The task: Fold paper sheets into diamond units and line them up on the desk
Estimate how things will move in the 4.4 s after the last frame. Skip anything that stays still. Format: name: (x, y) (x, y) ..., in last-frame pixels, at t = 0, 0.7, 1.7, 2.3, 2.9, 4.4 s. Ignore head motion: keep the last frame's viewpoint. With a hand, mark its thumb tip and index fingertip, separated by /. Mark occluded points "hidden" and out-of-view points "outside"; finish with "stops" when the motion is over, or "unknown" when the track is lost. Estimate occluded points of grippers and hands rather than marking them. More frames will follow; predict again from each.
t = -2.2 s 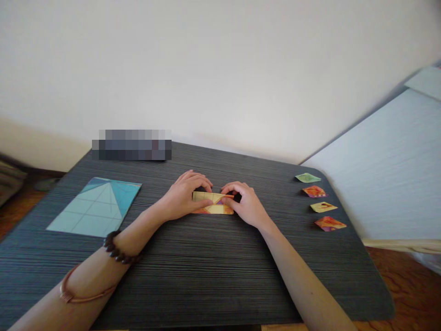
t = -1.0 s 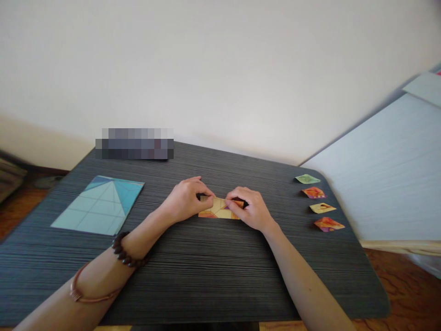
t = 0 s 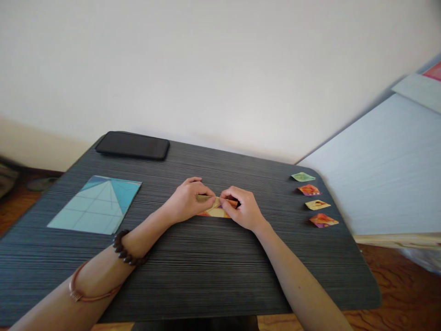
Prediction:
yellow patterned origami paper: (216, 209) (212, 209) (219, 207) (230, 204) (216, 211) (215, 195)
left hand: (214, 200)/(215, 204) (213, 199)/(214, 206) (207, 196)/(210, 203) (201, 192)/(207, 197) (216, 200)/(216, 205) (211, 196)/(217, 191)
right hand: (223, 201)/(221, 203) (234, 203)/(226, 206) (231, 199)/(230, 205) (242, 195)/(242, 201) (223, 203)/(220, 207) (228, 193)/(224, 189)

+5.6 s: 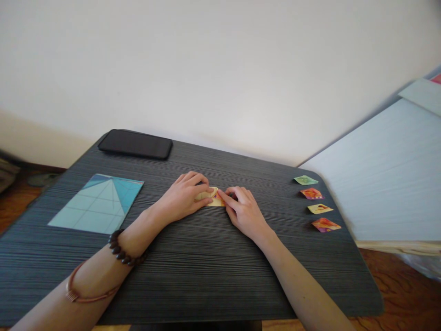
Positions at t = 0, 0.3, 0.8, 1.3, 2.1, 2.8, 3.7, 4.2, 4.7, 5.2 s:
right hand: (227, 203)/(217, 192) (227, 204)/(216, 193) (227, 204)/(215, 194) (227, 206)/(215, 195) (225, 206)/(213, 197) (225, 206)/(212, 198) (227, 206)/(214, 197) (227, 208)/(214, 197) (228, 200)/(220, 198) (232, 206)/(222, 200)

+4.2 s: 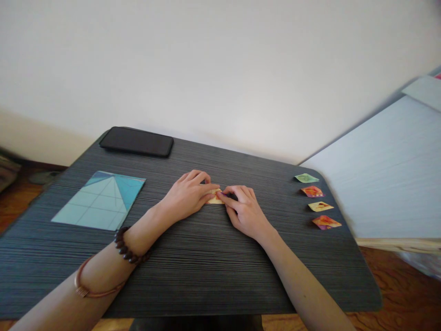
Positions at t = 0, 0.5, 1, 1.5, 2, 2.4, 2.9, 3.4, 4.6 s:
yellow patterned origami paper: (215, 197) (217, 196) (218, 196) (216, 196) (210, 214) (211, 216) (211, 215) (210, 215) (228, 213)
left hand: (214, 194)/(221, 187) (219, 195)/(220, 190) (219, 194)/(220, 188) (219, 197)/(219, 188) (218, 199)/(218, 202) (216, 199)/(217, 203) (219, 198)/(220, 203) (218, 200)/(218, 204) (210, 196)/(213, 200)
right hand: (228, 205)/(216, 195) (229, 198)/(221, 195) (233, 203)/(223, 198) (229, 195)/(226, 193) (225, 201)/(225, 204) (227, 202)/(227, 207) (228, 202)/(228, 206) (231, 202)/(228, 208) (240, 200)/(239, 207)

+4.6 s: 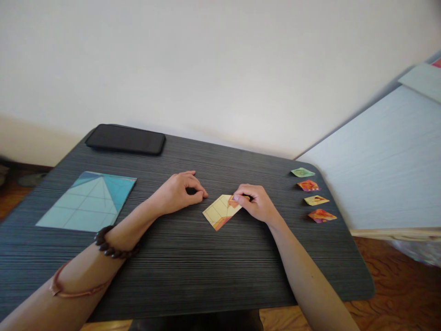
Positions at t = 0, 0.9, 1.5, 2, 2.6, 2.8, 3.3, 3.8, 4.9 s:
yellow patterned origami paper: (223, 211) (206, 185) (215, 181) (214, 178) (214, 180) stops
left hand: (204, 193)/(207, 198) (202, 176)/(200, 183) (211, 193)/(213, 189) (211, 196)/(219, 185) (211, 197)/(219, 189) (210, 197)/(219, 189) (211, 199)/(222, 192) (211, 198)/(220, 191) (211, 199)/(225, 191)
right hand: (235, 196)/(234, 203) (217, 199)/(212, 197) (223, 197)/(221, 193) (224, 187)/(226, 186) (224, 187)/(228, 188) (228, 190)/(227, 189) (226, 188)/(228, 193) (229, 192)/(231, 193) (230, 187)/(231, 191)

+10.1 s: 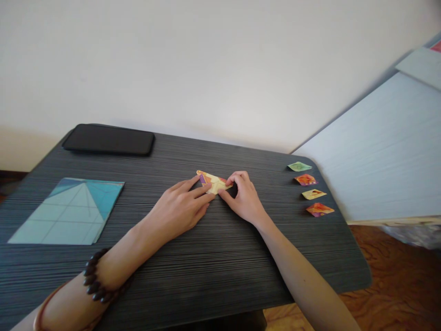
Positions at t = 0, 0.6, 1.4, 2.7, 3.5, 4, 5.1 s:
yellow patterned origami paper: (212, 183) (213, 183) (213, 183) (212, 187) (211, 193) (210, 197) (209, 198)
left hand: (206, 204)/(218, 196) (206, 203)/(215, 197) (206, 204)/(214, 199) (204, 188)/(209, 180) (205, 192)/(206, 188) (202, 190)/(205, 192) (200, 201)/(204, 200)
right hand: (223, 191)/(227, 186) (229, 187)/(229, 184) (231, 187)/(230, 182) (218, 191)/(217, 181) (218, 191)/(217, 189) (219, 192)/(213, 190) (217, 194)/(212, 193)

